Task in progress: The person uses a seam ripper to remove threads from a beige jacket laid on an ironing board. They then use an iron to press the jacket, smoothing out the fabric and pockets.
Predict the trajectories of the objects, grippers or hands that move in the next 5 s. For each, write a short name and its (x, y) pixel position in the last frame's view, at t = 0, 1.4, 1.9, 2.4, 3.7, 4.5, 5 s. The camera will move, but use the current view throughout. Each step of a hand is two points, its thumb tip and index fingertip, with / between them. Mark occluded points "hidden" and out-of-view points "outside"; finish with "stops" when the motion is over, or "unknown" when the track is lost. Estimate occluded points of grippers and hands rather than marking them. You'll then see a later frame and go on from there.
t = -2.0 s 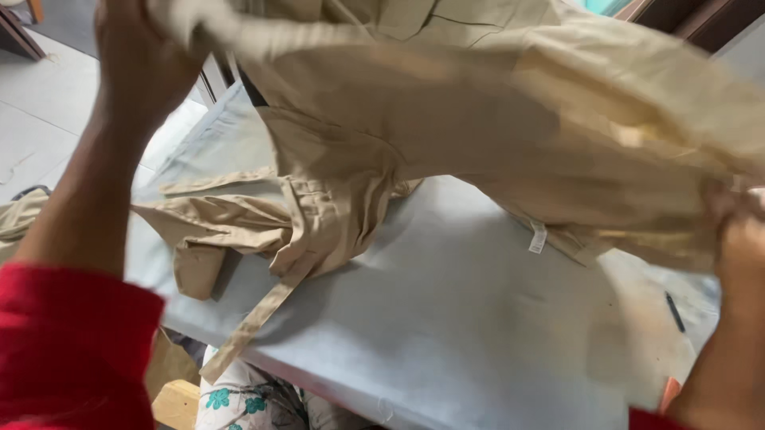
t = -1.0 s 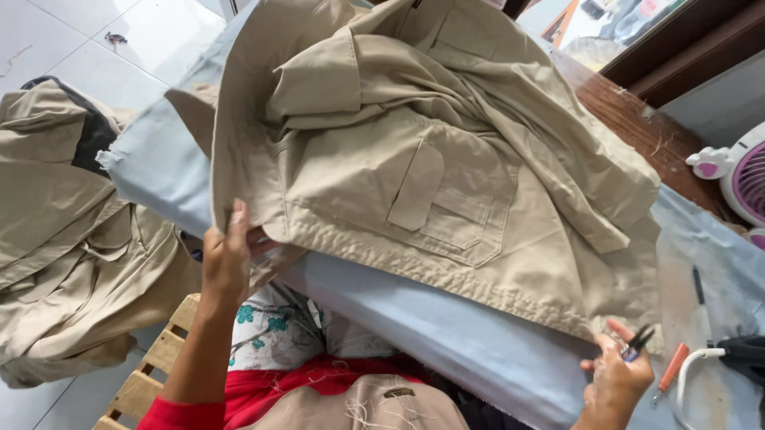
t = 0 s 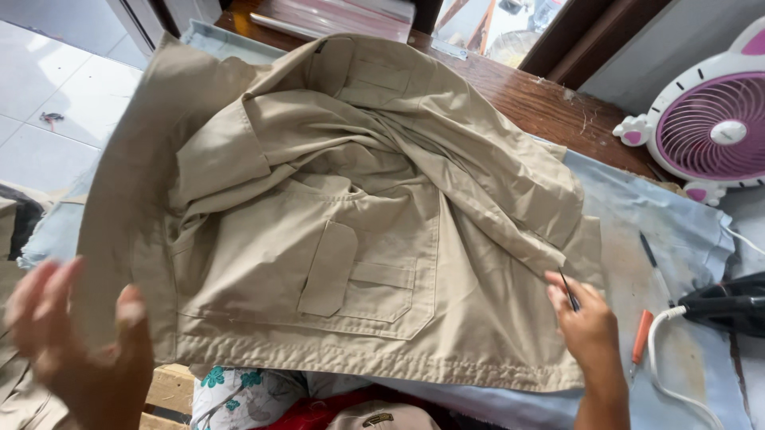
beige jacket: (347, 221) (335, 247) (334, 259) (322, 263) (345, 222) (345, 267) (354, 254)
small thread snips with black blades: (569, 291) (613, 313) (463, 365) (685, 317) (652, 144) (550, 357) (516, 348)
right hand: (553, 299)/(549, 281) (600, 301)/(596, 289) (462, 377)/(456, 365) (669, 301)/(697, 300) (583, 151)/(592, 154) (518, 355)/(527, 326) (507, 352)/(516, 314)

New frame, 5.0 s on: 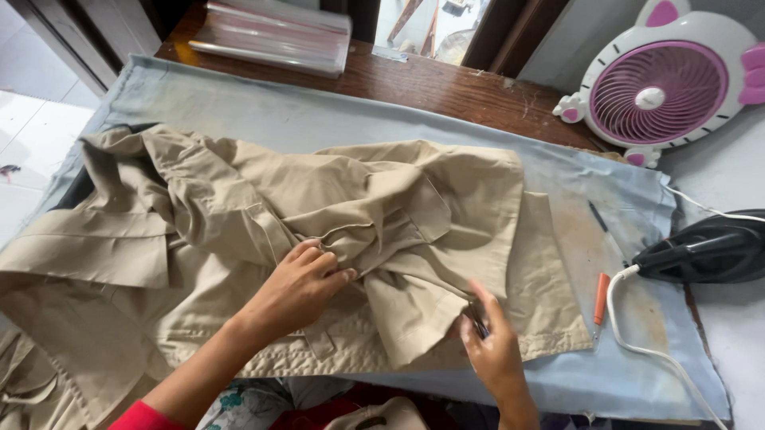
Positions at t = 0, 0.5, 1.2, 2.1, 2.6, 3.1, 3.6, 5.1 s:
beige jacket: (305, 251) (325, 224) (314, 249) (326, 166) (357, 107) (345, 202) (350, 201) (315, 178)
small thread snips with black blades: (476, 320) (567, 142) (550, 263) (547, 135) (483, 157) (411, 182) (330, 209) (287, 265)
left hand: (338, 286)/(351, 282) (138, 109)/(124, 96) (83, 293)/(90, 287) (98, 67)/(100, 40) (51, 111)/(77, 119) (108, 257)/(76, 240) (135, 198)/(146, 205) (123, 164)/(145, 147)
right hand: (468, 326)/(472, 288) (545, 149)/(550, 125) (540, 276)/(550, 280) (534, 136)/(536, 139) unknown

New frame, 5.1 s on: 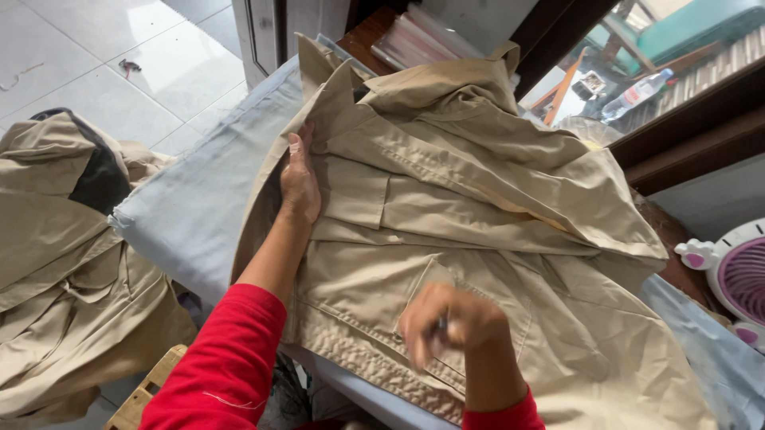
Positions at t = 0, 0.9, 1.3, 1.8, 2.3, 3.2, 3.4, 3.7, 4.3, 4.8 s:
beige jacket: (460, 233) (413, 236) (394, 218) (393, 214) (404, 203) (412, 214) stops
small thread snips with black blades: (438, 328) outside outside (651, 345) (660, 369) outside outside (691, 392) stops
left hand: (293, 142)/(308, 129) (302, 169)/(302, 158) (398, 281)/(404, 264) (452, 258)/(449, 242) (390, 193)/(382, 195) (456, 419)/(494, 386) outside/(505, 400) outside/(507, 398) outside/(512, 401) (467, 420)/(493, 385)
right hand: (414, 337)/(408, 351) outside outside (642, 354)/(641, 352) (657, 373)/(663, 372) outside outside outside outside outside

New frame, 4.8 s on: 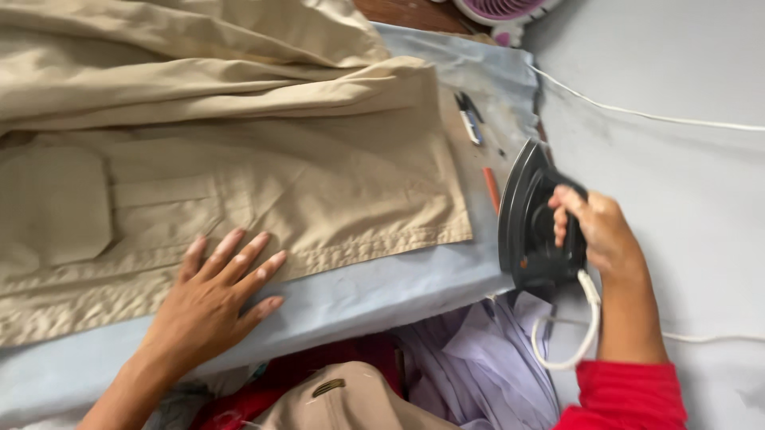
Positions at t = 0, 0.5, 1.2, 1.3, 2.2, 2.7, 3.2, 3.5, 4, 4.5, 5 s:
beige jacket: (203, 131) (203, 131) (203, 131) (203, 131) outside (39, 203) (81, 171) (17, 195) (25, 182) stops
black electric iron: (544, 221) (321, 245) (89, 259) (83, 266) (142, 331) (256, 310) (205, 260) (184, 305) outside (281, 284) (300, 268)
left hand: (277, 310)/(282, 260) (64, 356)/(33, 319) outside outside outside outside/(30, 256) (19, 251)/(31, 261) outside outside (129, 327)/(96, 288) (119, 328)/(86, 289)
right hand: (560, 198)/(555, 212) (340, 266)/(344, 236) (40, 268)/(68, 212) (31, 279)/(62, 219) (96, 339)/(138, 280) (219, 303)/(257, 267) (166, 261)/(193, 219) (152, 324)/(168, 276) outside (263, 296)/(291, 252) (278, 286)/(304, 244)

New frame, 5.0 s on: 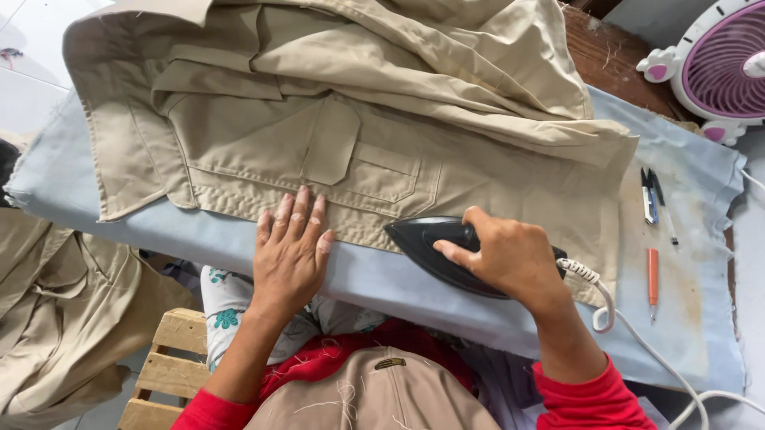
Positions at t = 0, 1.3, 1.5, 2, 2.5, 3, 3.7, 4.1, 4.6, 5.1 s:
black electric iron: (464, 253) (278, 241) (273, 238) (456, 280) (485, 272) (512, 260) (566, 286) (568, 253) (616, 278) (543, 249)
left hand: (331, 239)/(322, 204) (175, 320)/(155, 291) (186, 314)/(168, 281) (253, 282)/(248, 254) (329, 254)/(326, 221) (331, 248)/(328, 215) (326, 248)/(320, 215) stops
right hand: (444, 259)/(472, 236) (240, 225)/(272, 200) (237, 227)/(271, 202) (443, 275)/(470, 268) (475, 261)/(501, 273) (502, 237)/(522, 263) (558, 267)/(584, 293) (582, 219)/(591, 255) (645, 239)/(640, 271) (542, 215)/(563, 250)

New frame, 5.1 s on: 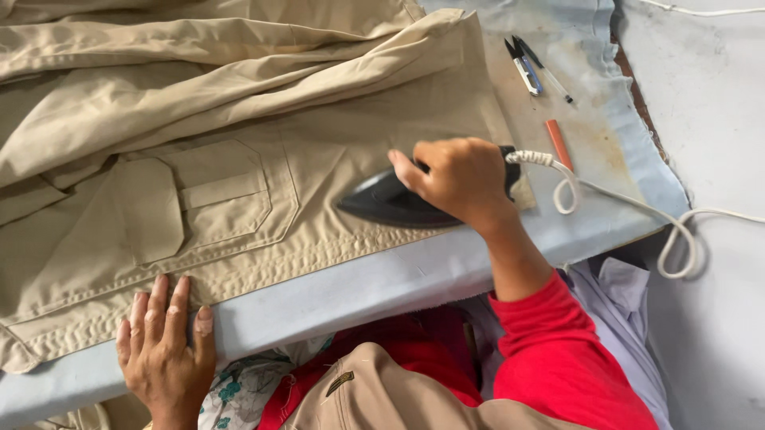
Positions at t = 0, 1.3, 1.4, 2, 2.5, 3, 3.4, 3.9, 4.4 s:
black electric iron: (418, 193) (388, 147) (384, 173) (378, 161) (381, 130) (255, 168) (258, 174) (271, 223) (246, 236)
left hand: (203, 315)/(184, 285) (201, 324)/(185, 293) (201, 323)/(185, 293) (199, 325)/(183, 297) (199, 327)/(180, 297) (195, 329)/(179, 301) (193, 329)/(177, 300) (195, 325)/(134, 307) (194, 330)/(130, 317)
right hand: (399, 159)/(438, 183) (357, 115)/(403, 130) (357, 150)/(402, 156) (351, 123)/(395, 144) (355, 84)/(395, 114) (195, 127)/(254, 138) (201, 129)/(255, 141) (210, 200)/(272, 193) (174, 218)/(248, 209)

